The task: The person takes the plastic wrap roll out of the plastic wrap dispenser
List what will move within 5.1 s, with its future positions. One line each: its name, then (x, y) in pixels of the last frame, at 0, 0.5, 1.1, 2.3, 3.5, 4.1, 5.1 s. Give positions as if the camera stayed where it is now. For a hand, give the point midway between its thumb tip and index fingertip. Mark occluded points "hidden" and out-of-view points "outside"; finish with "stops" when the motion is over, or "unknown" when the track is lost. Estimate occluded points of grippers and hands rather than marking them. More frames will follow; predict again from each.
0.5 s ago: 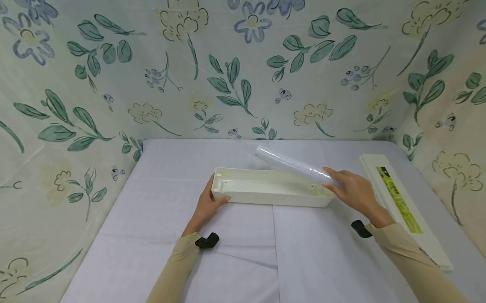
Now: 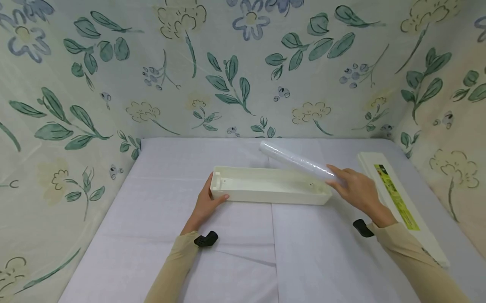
clear plastic wrap roll: (303, 163) (311, 162) (320, 160) (338, 161) (352, 166) (357, 170) (364, 174)
right hand: (333, 175) (341, 176) (349, 176) (368, 180) (377, 186) (380, 191) (388, 193)

